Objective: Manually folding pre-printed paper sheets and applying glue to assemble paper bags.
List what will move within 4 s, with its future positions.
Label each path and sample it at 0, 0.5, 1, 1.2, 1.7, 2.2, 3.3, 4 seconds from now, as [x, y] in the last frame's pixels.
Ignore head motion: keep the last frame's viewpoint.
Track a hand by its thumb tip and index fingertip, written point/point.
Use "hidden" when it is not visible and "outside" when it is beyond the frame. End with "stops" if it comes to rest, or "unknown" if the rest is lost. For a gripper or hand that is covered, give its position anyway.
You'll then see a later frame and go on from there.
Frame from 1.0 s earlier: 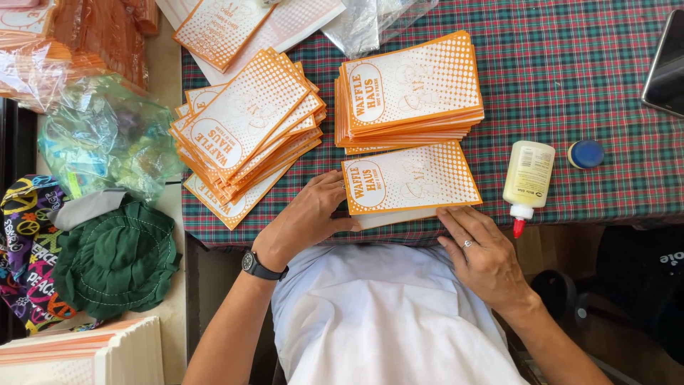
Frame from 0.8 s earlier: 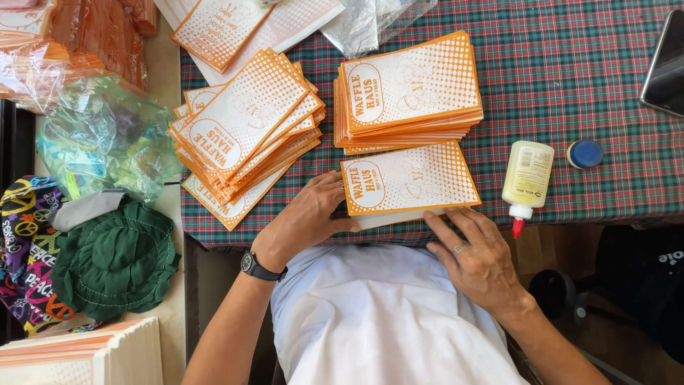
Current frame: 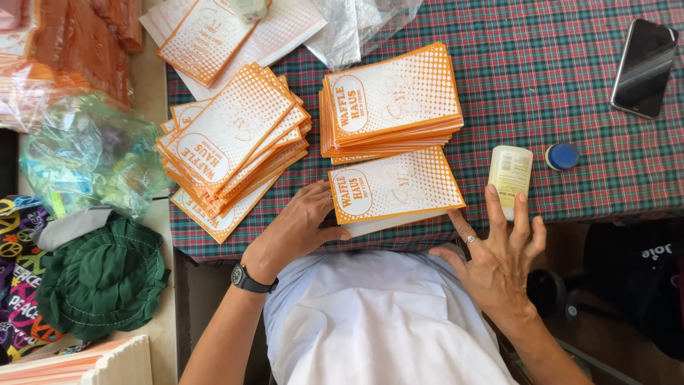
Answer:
orange and white printed paper sheet: [397, 189] [394, 192] [397, 189] [391, 189] [395, 188] [395, 187] [398, 179] [374, 168]
left hand: [353, 237]/[352, 197] [349, 237]/[359, 199] [351, 236]/[362, 200] [349, 235]/[361, 196] [350, 234]/[358, 196] [349, 231]/[354, 197] [371, 209]/[374, 194] [419, 206]/[406, 156]
right hand: [435, 249]/[448, 208] [426, 247]/[431, 222] [403, 249]/[403, 224] [386, 246]/[385, 221] [398, 247]/[393, 224] [374, 251]/[369, 229] [423, 243]/[430, 216] [510, 179]/[520, 154]

